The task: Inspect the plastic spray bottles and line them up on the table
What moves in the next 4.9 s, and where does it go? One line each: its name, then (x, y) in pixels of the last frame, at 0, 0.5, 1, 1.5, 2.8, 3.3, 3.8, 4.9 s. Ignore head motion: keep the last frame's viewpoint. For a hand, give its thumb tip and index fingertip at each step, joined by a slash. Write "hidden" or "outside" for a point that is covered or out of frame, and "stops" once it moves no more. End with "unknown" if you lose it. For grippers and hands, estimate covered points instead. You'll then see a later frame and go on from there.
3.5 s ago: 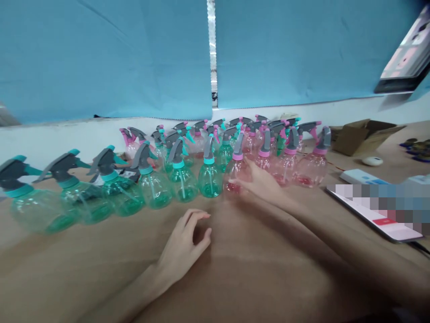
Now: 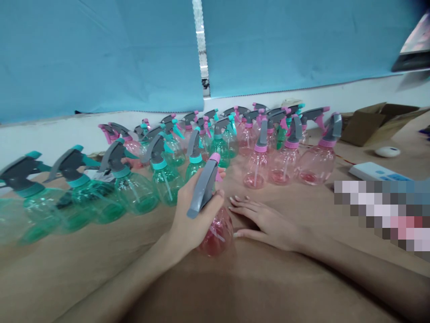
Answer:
left hand: (220, 191)/(223, 181) (224, 187)/(223, 169) (222, 189)/(224, 176) (219, 196)/(222, 194) (220, 193)/(224, 184) (221, 192)/(223, 184) (221, 193)/(222, 185) (218, 198)/(220, 196)

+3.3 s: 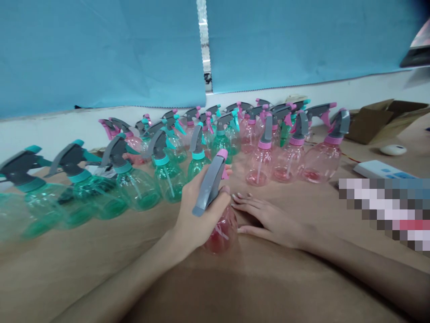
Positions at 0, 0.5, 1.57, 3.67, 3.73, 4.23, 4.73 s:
left hand: (225, 188)/(228, 180) (225, 189)/(227, 181) (222, 194)/(225, 192) unknown

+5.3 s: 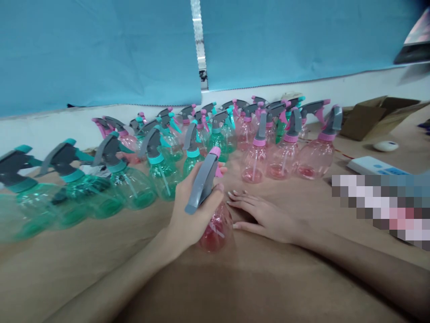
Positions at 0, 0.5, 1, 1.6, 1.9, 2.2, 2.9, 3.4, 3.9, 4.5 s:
pink spray bottle with grey trigger head: (212, 214) (212, 214) (212, 216) (214, 220) (216, 219) (218, 220) (216, 199) (224, 166) (225, 159) (225, 156)
left hand: (221, 186)/(223, 170) (221, 186)/(224, 169) (221, 189)/(225, 179) (223, 190)/(227, 181) (221, 189)/(223, 179) (222, 186)/(224, 172) (223, 188)/(210, 155) (184, 223)/(189, 213) (210, 205)/(215, 192) (235, 190)/(236, 180)
right hand: (235, 229)/(227, 202) (234, 228)/(227, 202) (234, 229)/(227, 203) (234, 228)/(227, 203) (237, 219)/(227, 205) (238, 217)/(229, 203) (218, 206)/(223, 181) (219, 172)/(231, 162) (219, 165)/(230, 155) (266, 164)/(270, 152)

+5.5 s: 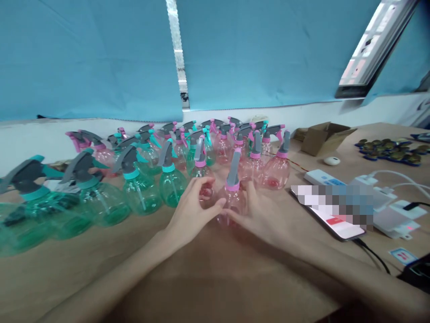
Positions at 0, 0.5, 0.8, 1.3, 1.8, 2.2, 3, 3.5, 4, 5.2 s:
pink spray bottle with grey trigger head: (232, 196) (191, 224) (160, 239) (152, 241) (154, 233) stops
left hand: (223, 199)/(217, 183) (202, 198)/(201, 183) (173, 207)/(176, 200) (170, 211)/(171, 211) (171, 210)/(174, 201) (171, 210)/(171, 206) (171, 210)/(170, 207) (168, 210)/(162, 212) (167, 212)/(166, 211) (171, 210)/(168, 209)
right hand: (224, 209)/(237, 190) (179, 261)/(199, 217) (168, 291)/(175, 221) (207, 253)/(203, 217) (207, 249)/(201, 219) (206, 249)/(202, 219) unknown

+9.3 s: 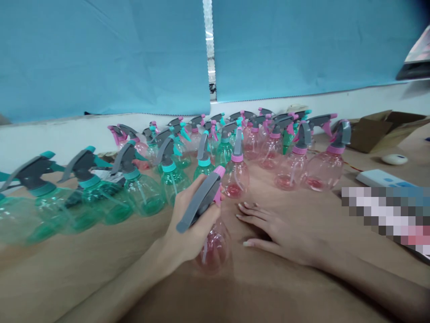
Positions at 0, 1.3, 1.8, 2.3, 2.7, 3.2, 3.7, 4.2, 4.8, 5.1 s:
pink spray bottle with grey trigger head: hidden (211, 227) (211, 227) (209, 231) (211, 227) (233, 227) (284, 200) (275, 176) (264, 161) (260, 160)

